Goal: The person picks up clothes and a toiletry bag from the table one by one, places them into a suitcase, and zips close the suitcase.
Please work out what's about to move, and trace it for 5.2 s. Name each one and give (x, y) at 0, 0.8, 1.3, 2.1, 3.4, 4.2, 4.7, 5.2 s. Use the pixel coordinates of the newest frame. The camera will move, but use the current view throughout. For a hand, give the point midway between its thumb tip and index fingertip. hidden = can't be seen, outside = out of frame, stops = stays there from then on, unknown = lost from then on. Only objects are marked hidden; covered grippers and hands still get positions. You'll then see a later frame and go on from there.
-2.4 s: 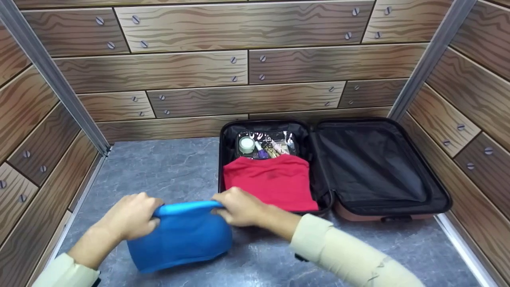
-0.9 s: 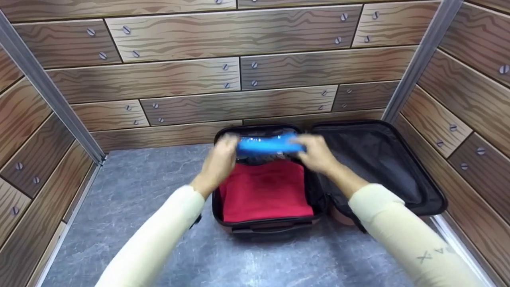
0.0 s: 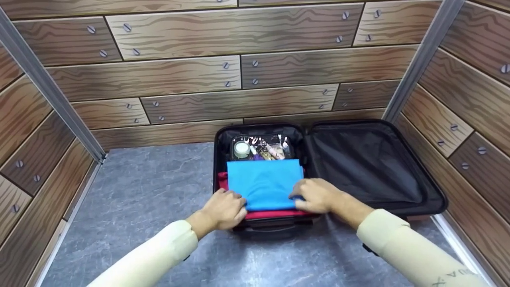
left hand: (251, 208) (264, 194) (270, 196) (229, 186) (227, 188) stops
right hand: (298, 203) (276, 191) (274, 193) (276, 191) (405, 175) (448, 203) unknown

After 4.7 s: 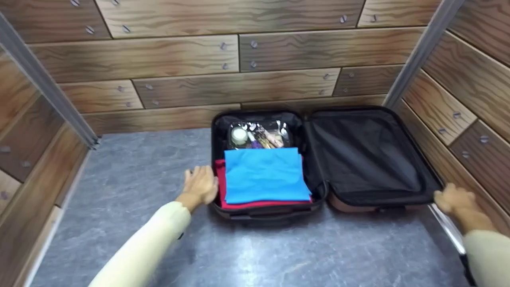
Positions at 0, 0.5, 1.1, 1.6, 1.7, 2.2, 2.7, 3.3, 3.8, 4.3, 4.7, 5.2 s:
rose-gold hard-shell suitcase: (317, 161) (318, 160) (319, 159) (318, 153) (317, 152) (313, 148) (306, 144) (295, 143) (284, 144) (281, 146) (277, 147) (274, 152)

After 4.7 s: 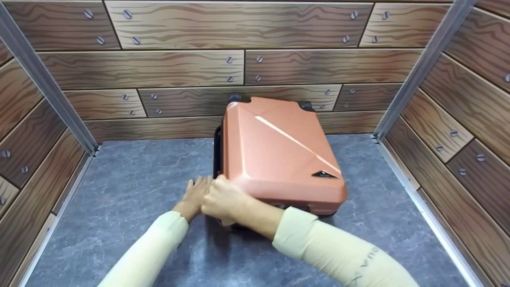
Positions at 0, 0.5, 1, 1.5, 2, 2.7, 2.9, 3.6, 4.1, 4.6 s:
left hand: (224, 191) (225, 188) (224, 186) (223, 185) (223, 184) (222, 185) (220, 182) (276, 156) unknown
right hand: (227, 211) (222, 218) (334, 162) (367, 176) (368, 197) unknown

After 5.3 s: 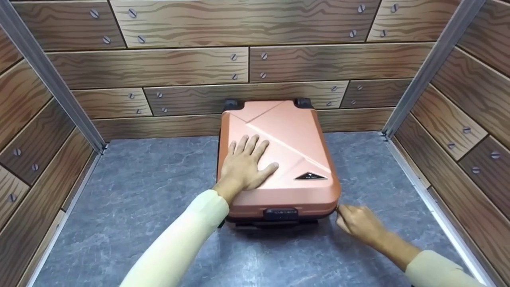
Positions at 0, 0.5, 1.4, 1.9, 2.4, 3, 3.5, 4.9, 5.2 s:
right hand: (345, 216) (342, 221) (332, 229) (329, 230) (325, 232) (321, 233) (309, 232) (288, 234) (285, 234)

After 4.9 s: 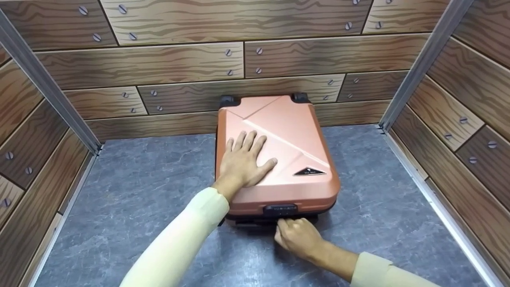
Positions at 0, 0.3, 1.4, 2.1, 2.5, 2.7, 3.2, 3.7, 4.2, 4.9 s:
right hand: (288, 230) (286, 230) (266, 231) (258, 232) (251, 231) (247, 231) (246, 233) (268, 177) unknown

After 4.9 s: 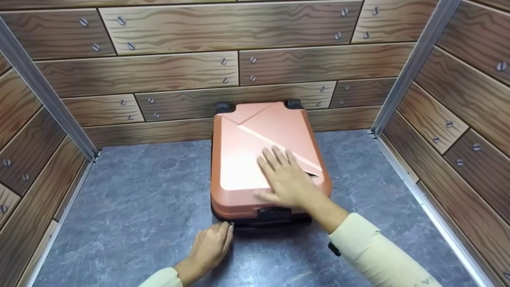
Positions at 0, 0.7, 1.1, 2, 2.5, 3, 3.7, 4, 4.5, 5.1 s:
rose-gold hard-shell suitcase: (269, 162) (269, 162) (270, 161) (271, 161) (270, 162) (271, 162) (274, 165) (274, 165) (273, 164) (260, 176)
left hand: (237, 232) (235, 233) (223, 230) (216, 222) (213, 214) (212, 210) (215, 206) (215, 200) (215, 196) (232, 236)
right hand: (263, 178) (257, 198) (257, 197) (257, 197) (257, 197) (257, 198) (261, 204) (261, 204) (262, 204) (302, 210)

